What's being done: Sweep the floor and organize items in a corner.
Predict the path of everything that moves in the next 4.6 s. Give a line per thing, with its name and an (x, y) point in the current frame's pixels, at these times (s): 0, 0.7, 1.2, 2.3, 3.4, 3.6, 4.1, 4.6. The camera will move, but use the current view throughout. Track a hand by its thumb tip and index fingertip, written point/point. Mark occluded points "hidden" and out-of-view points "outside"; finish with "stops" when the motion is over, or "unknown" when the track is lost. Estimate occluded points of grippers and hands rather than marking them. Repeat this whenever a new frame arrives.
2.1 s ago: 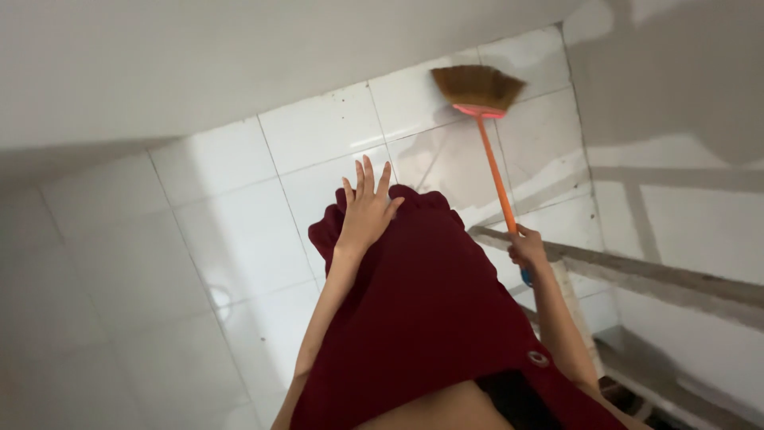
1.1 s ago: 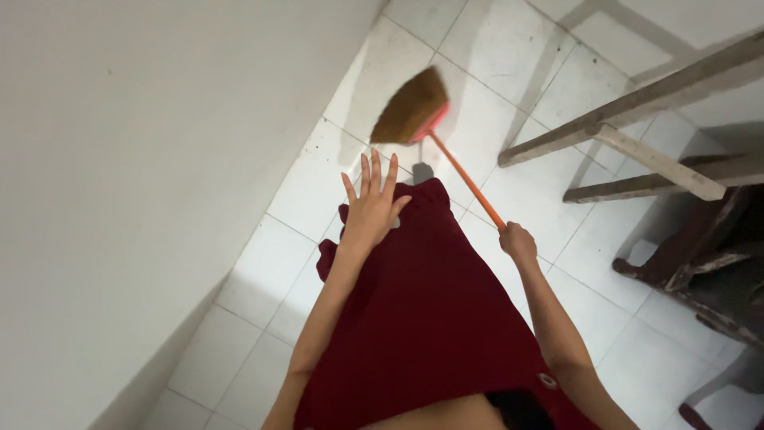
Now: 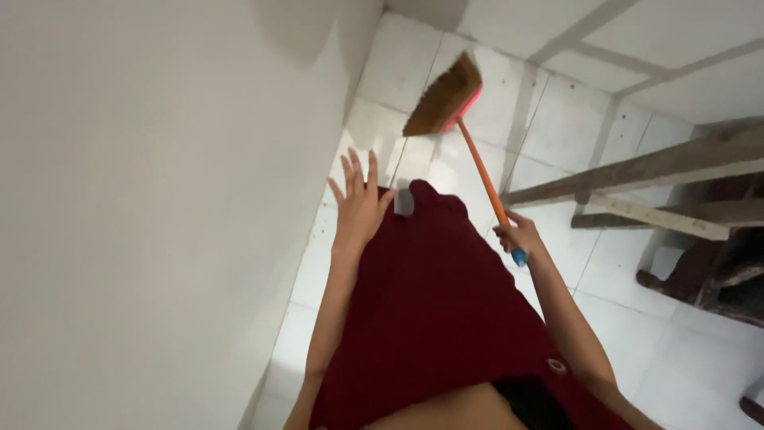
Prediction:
straw broom with orange handle: (473, 148) (429, 113) (501, 131) (439, 97) (434, 65) (443, 79) (426, 59) (451, 53)
left hand: (395, 190)/(370, 152) (401, 169)/(371, 133) (430, 168)/(411, 126) (402, 125)/(398, 75) (375, 125)/(371, 72) (373, 125)/(366, 70) (363, 128)/(356, 74) (400, 118)/(385, 66)
right hand: (495, 227)/(501, 209) (463, 163)/(465, 151) (515, 183)/(515, 191) (470, 159)/(472, 155) (457, 110)/(458, 115) (461, 141)/(468, 132) (442, 134)/(452, 116) (470, 163)/(471, 128)

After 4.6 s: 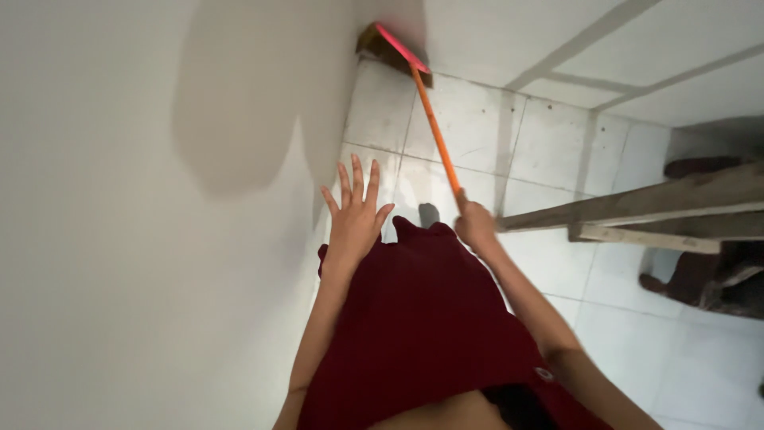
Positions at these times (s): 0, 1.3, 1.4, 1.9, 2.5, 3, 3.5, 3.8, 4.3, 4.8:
straw broom with orange handle: (432, 121) (431, 113) (436, 114) (450, 148) (441, 125) (453, 144) (429, 151) (442, 131) (456, 100) (447, 88)
left hand: (394, 206)/(374, 164) (430, 211)/(397, 183) (430, 214)/(397, 186) (434, 213)/(402, 185) (435, 223)/(401, 196) (442, 214)/(410, 184) (439, 210)/(406, 182) (433, 212)/(398, 185) (459, 209)/(430, 176) (467, 207)/(439, 172)
right hand: (464, 219)/(460, 186) (477, 179)/(474, 159) (485, 173)/(480, 161) (512, 190)/(506, 186) (491, 160)/(496, 166) (519, 206)/(521, 202) (529, 180)/(529, 183) (512, 120)/(521, 115) (525, 83)/(543, 79) (520, 106)/(534, 109)

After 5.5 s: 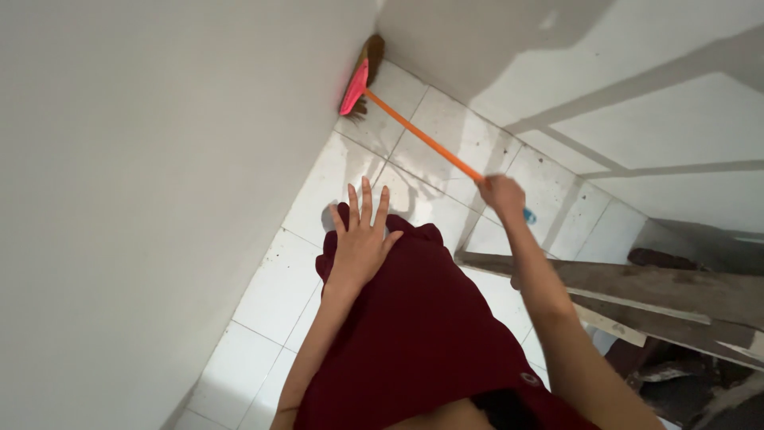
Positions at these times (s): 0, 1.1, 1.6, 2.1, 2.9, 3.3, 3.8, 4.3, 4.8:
straw broom with orange handle: (418, 133) (412, 146) (427, 165) (461, 177) (464, 192) (453, 234) (420, 179) (425, 231) (510, 227)
left hand: (402, 233)/(384, 189) (402, 237)/(387, 194) (399, 242)/(388, 201) (401, 232)/(388, 188) (424, 233)/(434, 190) (393, 190)/(408, 147) (384, 185)/(418, 148) (395, 217)/(429, 193) (414, 198)/(443, 167)
right hand: (475, 181)/(485, 184) (475, 193)/(486, 200) (470, 232)/(477, 241) (496, 266)/(496, 272) (466, 278)/(471, 273) (430, 322)/(438, 319) (388, 269)/(404, 259) (366, 320)/(379, 317) (444, 279)/(444, 265)

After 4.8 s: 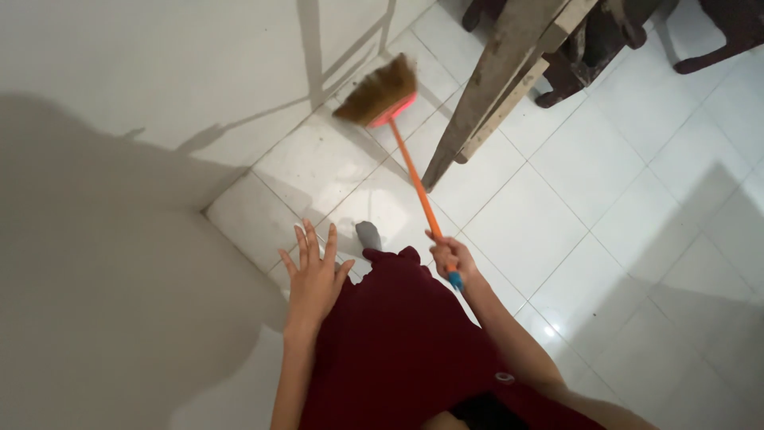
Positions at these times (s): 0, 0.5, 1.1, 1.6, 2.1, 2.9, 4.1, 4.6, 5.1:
straw broom with orange handle: (408, 161) (425, 146) (412, 117) (397, 190) (425, 118) (411, 87) (420, 123) (429, 127) (396, 211)
left hand: (353, 261)/(332, 225) (340, 262)/(319, 228) (344, 267)/(322, 235) (350, 251)/(331, 218) (347, 233)/(321, 197) (345, 225)/(319, 191) (324, 246)/(299, 209) (326, 243)/(312, 209) (346, 248)/(327, 207)
right hand: (438, 237)/(425, 232) (407, 194)/(404, 196) (413, 168)/(411, 170) (435, 253)/(436, 249) (429, 185)/(432, 180) (403, 144)/(410, 142) (425, 182)/(429, 177) (417, 184)/(429, 172) (439, 295)/(437, 269)

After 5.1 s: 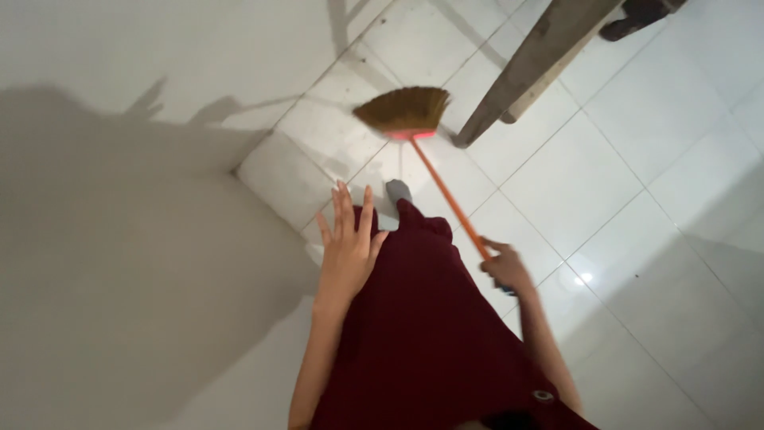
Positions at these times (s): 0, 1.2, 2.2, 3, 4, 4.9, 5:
straw broom with orange handle: (436, 177) (386, 136) (388, 131) (414, 101) (395, 126) (348, 186) (355, 184)
left hand: (387, 232)/(366, 189) (353, 295)/(314, 265) (363, 272)/(326, 239) (356, 279)/(318, 249) (360, 280)/(325, 250) (364, 284)/(332, 250) (370, 285)/(339, 250)
right hand: (480, 267)/(478, 239) (418, 206)/(425, 189) (431, 200)/(436, 183) (431, 170)/(432, 160) (426, 185)/(423, 182) (413, 238)/(412, 221) (416, 231)/(414, 216)

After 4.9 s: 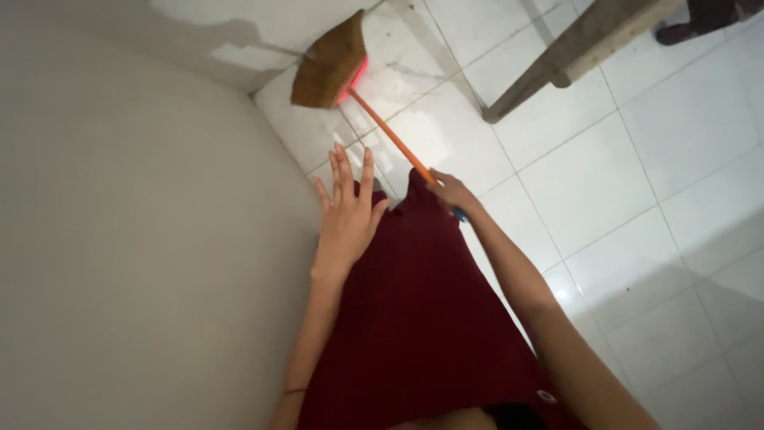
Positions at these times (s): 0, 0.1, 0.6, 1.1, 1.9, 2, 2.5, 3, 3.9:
straw broom with orange handle: (378, 119) (384, 121) (460, 180) (410, 133) (462, 154) (463, 173) (470, 112) (499, 220) (423, 207)
left hand: (389, 202)/(368, 152) (395, 204)/(375, 154) (429, 220)/(416, 172) (426, 219)/(413, 170) (413, 207)/(403, 158) (414, 204)/(405, 154) (431, 228)/(421, 174) (501, 286)/(491, 244) (463, 320)/(440, 284)
right hand: (434, 188)/(434, 173) (437, 184)/(437, 169) (501, 263)/(503, 251) (458, 214)/(461, 188) (487, 240)/(492, 224) (486, 262)/(492, 243) (482, 195)/(489, 178) (539, 296)/(541, 281) (495, 263)/(490, 248)

